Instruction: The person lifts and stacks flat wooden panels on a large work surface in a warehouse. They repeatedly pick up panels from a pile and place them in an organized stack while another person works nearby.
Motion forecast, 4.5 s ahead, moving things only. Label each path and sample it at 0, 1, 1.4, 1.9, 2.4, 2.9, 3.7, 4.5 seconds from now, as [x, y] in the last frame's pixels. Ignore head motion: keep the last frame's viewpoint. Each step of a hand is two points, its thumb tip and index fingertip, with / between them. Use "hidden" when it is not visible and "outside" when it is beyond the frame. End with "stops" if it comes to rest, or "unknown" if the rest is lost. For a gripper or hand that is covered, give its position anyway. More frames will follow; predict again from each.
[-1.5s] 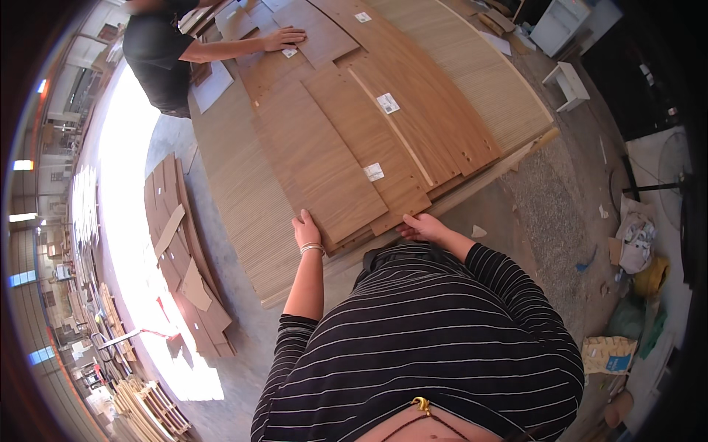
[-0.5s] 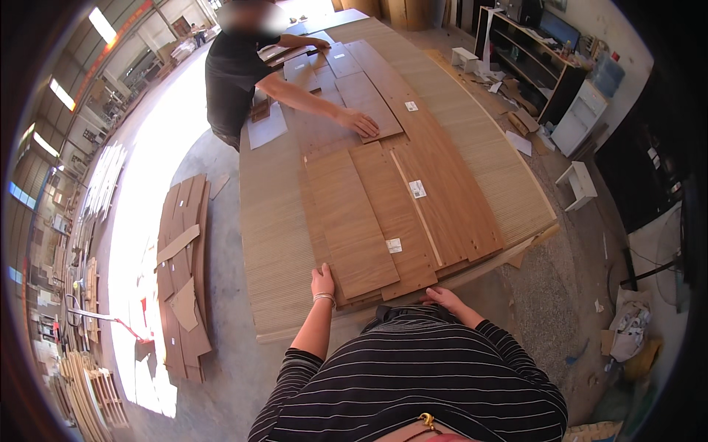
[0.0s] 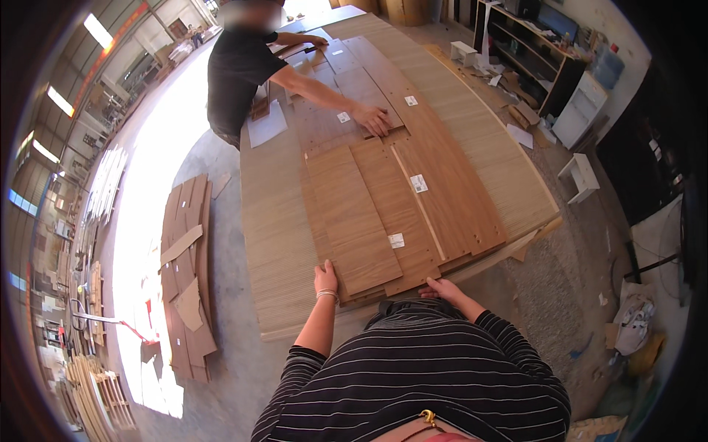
left hand: [328, 260]/[321, 267] [329, 260]/[321, 265] [328, 260]/[322, 266] [328, 260]/[321, 266] [328, 260]/[321, 266] [329, 261]/[322, 267] [374, 282]/[353, 260] [381, 288]/[366, 261]
right hand: [428, 277]/[423, 282] [425, 272]/[419, 281] [425, 272]/[418, 285] [424, 271]/[417, 285] [461, 295]/[455, 299] [483, 348]/[482, 333] [464, 334]/[457, 322] [462, 333]/[453, 323]

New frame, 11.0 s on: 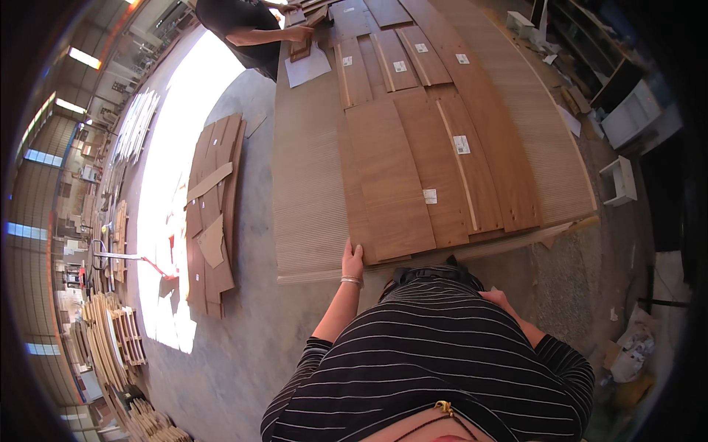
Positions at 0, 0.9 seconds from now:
left hand: [359, 245]/[355, 234] [356, 216]/[352, 220]

